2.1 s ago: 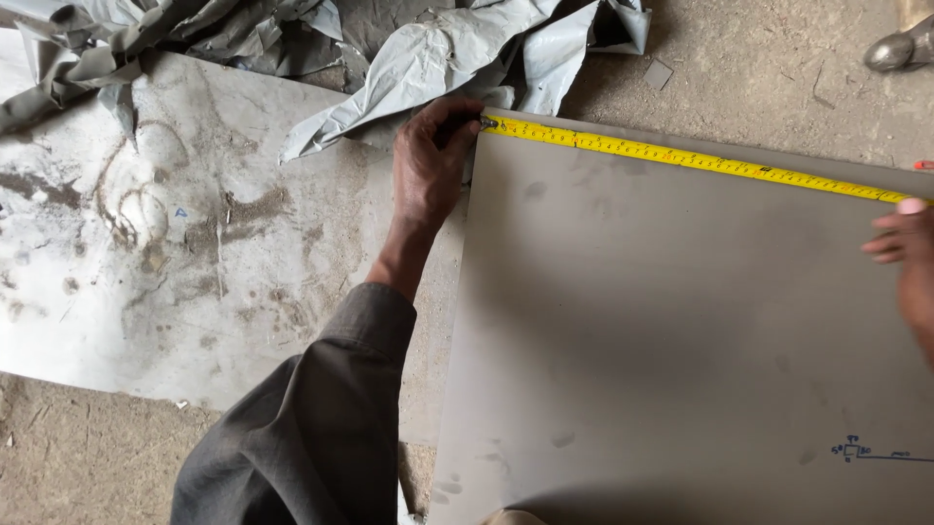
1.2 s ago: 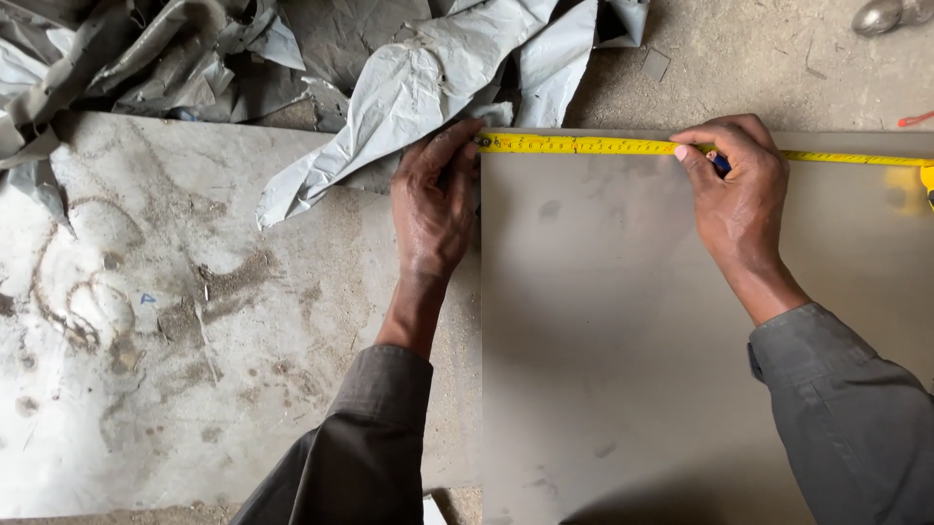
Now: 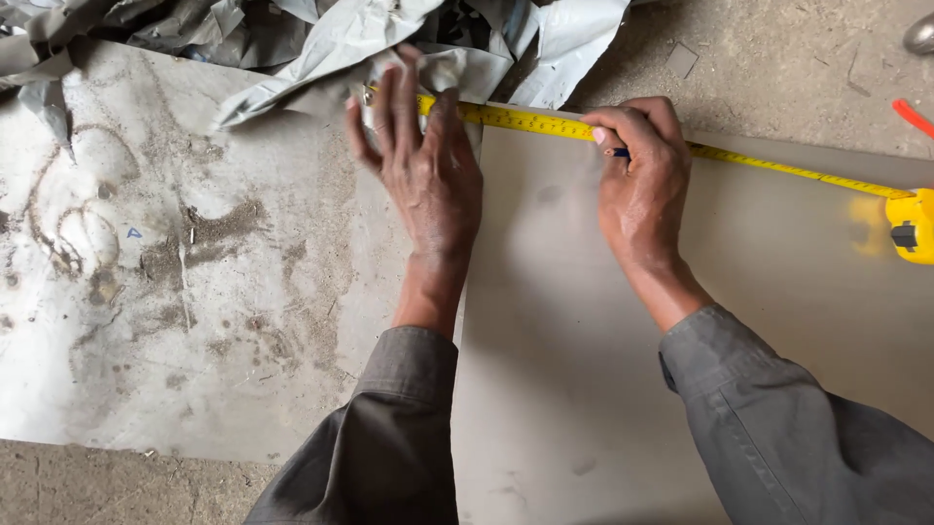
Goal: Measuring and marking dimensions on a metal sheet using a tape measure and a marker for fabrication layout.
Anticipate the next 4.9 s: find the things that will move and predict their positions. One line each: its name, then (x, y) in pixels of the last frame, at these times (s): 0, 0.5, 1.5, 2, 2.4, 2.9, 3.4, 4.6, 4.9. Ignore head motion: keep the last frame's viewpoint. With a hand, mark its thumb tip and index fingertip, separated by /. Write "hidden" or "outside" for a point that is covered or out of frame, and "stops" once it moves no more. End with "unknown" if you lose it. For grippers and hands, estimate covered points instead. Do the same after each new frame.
yellow tape measure: (708, 152) (708, 149) (677, 143) (657, 137) stops
blue pencil: (619, 152) (625, 153) (584, 141) (537, 121) (530, 124) (526, 125) (532, 121) stops
left hand: (452, 102)/(456, 86) (476, 108)/(484, 99) (470, 106)/(479, 104) (458, 107)/(473, 103) (457, 109)/(471, 102) (449, 113)/(470, 102) (450, 112)/(469, 105) (453, 108)/(470, 102) (457, 108)/(472, 104)
right hand: (617, 136)/(583, 127) (621, 133)/(587, 123) (534, 114)/(543, 136) (514, 117)/(505, 117) (508, 122)/(499, 117) (509, 125)/(498, 130) (507, 116)/(500, 115) stops

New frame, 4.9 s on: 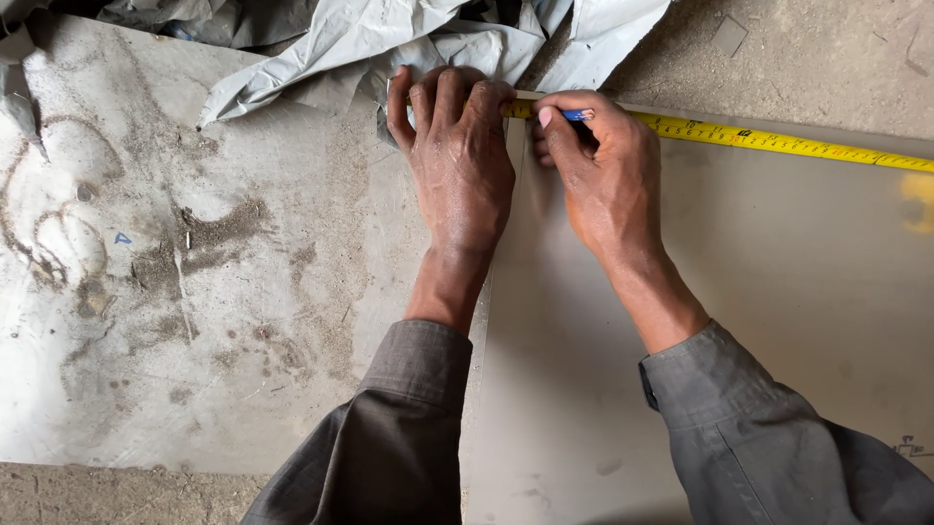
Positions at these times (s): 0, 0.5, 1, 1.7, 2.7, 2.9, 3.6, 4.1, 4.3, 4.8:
yellow tape measure: (721, 134) (648, 131) (666, 133) (663, 132) (749, 139) (748, 138) (745, 135) (714, 125) (707, 128) (680, 126)
blue pencil: (574, 115) (703, 130) (727, 138) (724, 140) (644, 130) (641, 133) (642, 128) (653, 165) (767, 107) (714, 127)
left hand: (488, 103)/(507, 98) (508, 96)/(518, 93) (522, 102)/(540, 101) (523, 100)/(539, 99) (518, 93)/(531, 96) (513, 97)/(530, 96) (518, 92)/(531, 94) (517, 93)/(534, 92) (521, 93)/(534, 91) (528, 94)/(539, 93)
right hand: (546, 113)/(537, 110) (677, 124)/(660, 125) (677, 132)/(679, 125) (677, 133)/(681, 127) (620, 125)/(606, 126) (616, 124)/(602, 126) (617, 122)/(602, 123) (658, 171)/(628, 194) (723, 115)/(722, 91) (683, 144)/(691, 122)

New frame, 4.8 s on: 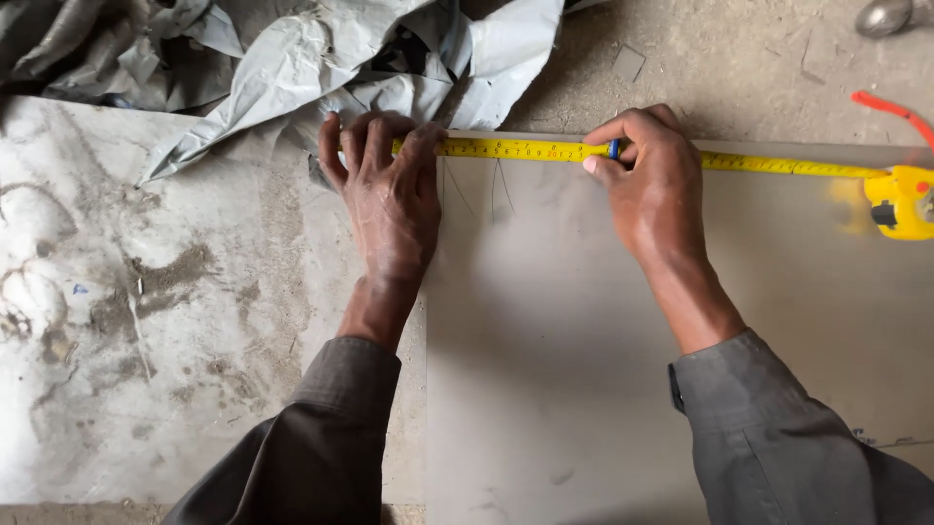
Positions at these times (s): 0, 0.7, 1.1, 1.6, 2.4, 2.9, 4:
yellow tape measure: (576, 152) (587, 158) (620, 159) (587, 154) (583, 154) (576, 153) (570, 152)
blue pencil: (614, 149) (620, 151) (669, 154) (642, 172) (632, 170) (630, 171) (619, 164)
left hand: (431, 134)/(441, 132) (487, 155)/(487, 142) (468, 151)/(486, 156) (470, 152)/(486, 154) (463, 151)/(483, 153) (518, 139)/(538, 143) (523, 150)/(550, 141)
right hand: (591, 165)/(592, 146) (594, 167)/(596, 152) (648, 158)/(657, 126) (615, 161)/(611, 164) (603, 149)/(590, 166) (600, 148)/(592, 167) (589, 155)/(580, 169)

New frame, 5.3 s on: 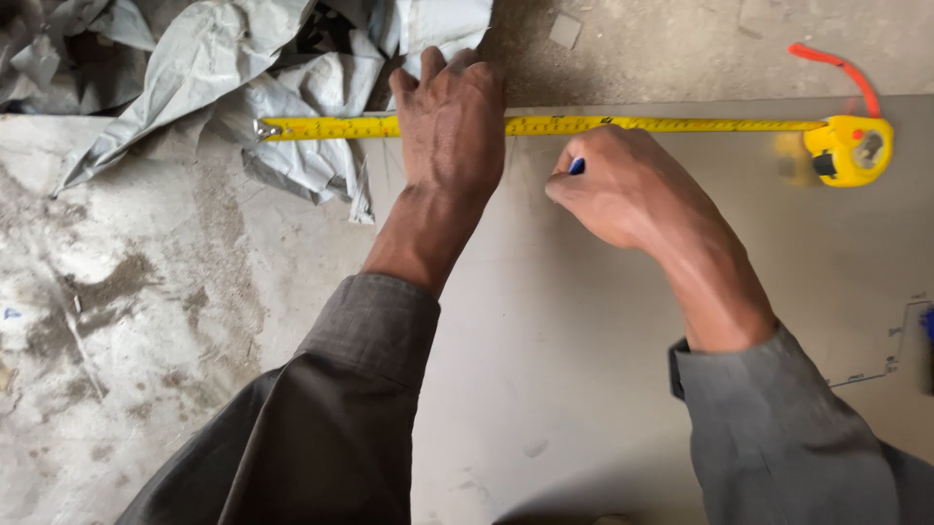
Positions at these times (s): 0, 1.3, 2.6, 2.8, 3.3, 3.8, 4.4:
yellow tape measure: (569, 125) (597, 126) (599, 116) (605, 123) (607, 124) (616, 116) (614, 120)
blue pencil: (576, 166) (653, 132) (613, 160) (657, 137) (643, 189) (698, 275) (686, 286)
right hand: (571, 192)/(562, 217) (648, 127)/(627, 131) (621, 166)/(598, 181) (650, 130)/(627, 135) (660, 188)/(630, 209) (693, 323)/(670, 302) (678, 327)/(660, 310)

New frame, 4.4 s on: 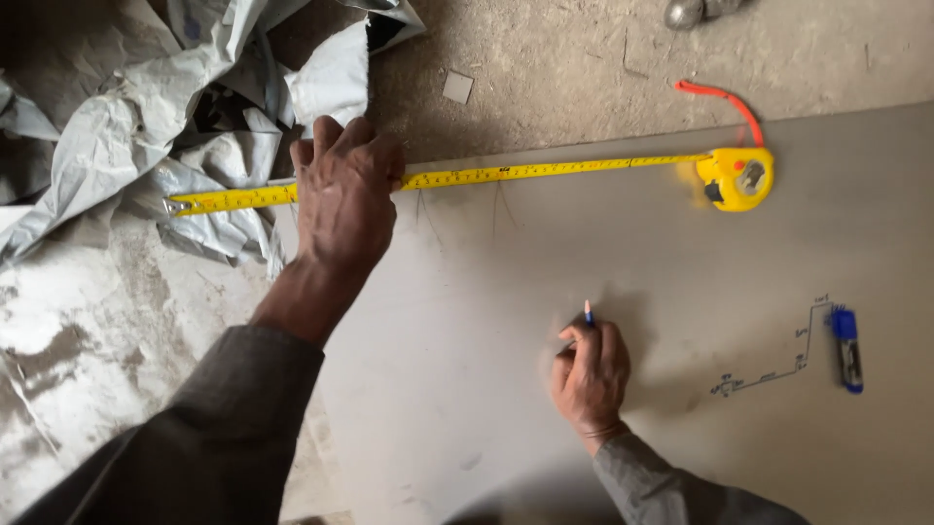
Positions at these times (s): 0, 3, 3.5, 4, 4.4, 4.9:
yellow tape measure: (502, 174) (710, 187) (709, 185) (699, 176) (670, 158) (668, 156)
blue pencil: (588, 314) hidden hidden hidden hidden (868, 90)
left hand: (372, 182)/(393, 184) (475, 191)/(498, 210) (479, 191)/(506, 210) (467, 184)/(490, 197) (469, 197)/(492, 204) (469, 192)/(489, 200)

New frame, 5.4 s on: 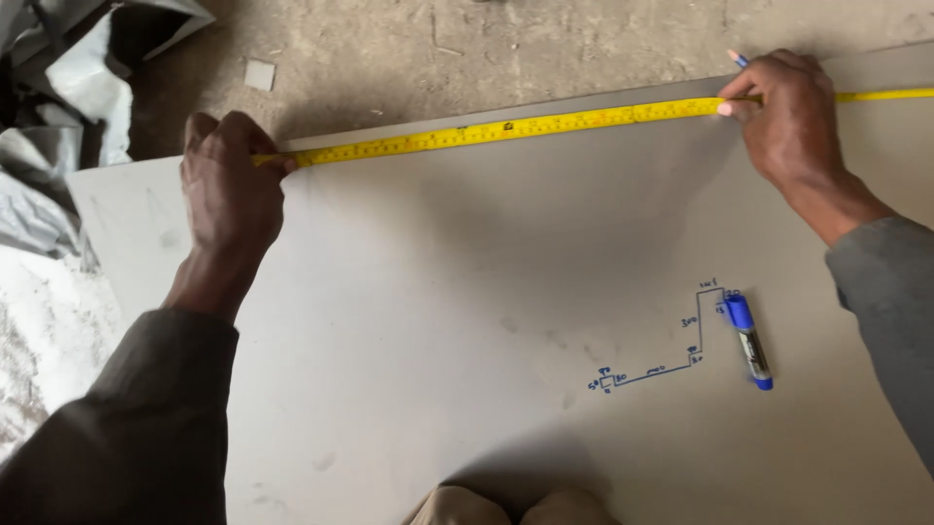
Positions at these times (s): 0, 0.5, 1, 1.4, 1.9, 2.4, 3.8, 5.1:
yellow tape measure: (547, 125) (620, 105) (652, 103) (658, 101) (654, 101) (658, 98) (647, 104) (613, 111)
blue pencil: (740, 60) (739, 51) (789, 59) (736, 102) (734, 93) (740, 90) (791, 70) (853, 88)
left hand: (295, 164)/(270, 154) (581, 105)/(602, 96) (604, 101)/(632, 90) (602, 104)/(636, 82) (600, 104)/(628, 88) (598, 104)/(630, 87) (593, 114)/(621, 80) (697, 90)/(713, 70)
right hand: (723, 109)/(726, 99) (723, 94)/(728, 89) (745, 89)/(763, 61) (737, 91)/(717, 99) (725, 86)/(714, 95) (733, 81)/(713, 96) (750, 92)/(764, 75) (838, 85)/(818, 92)

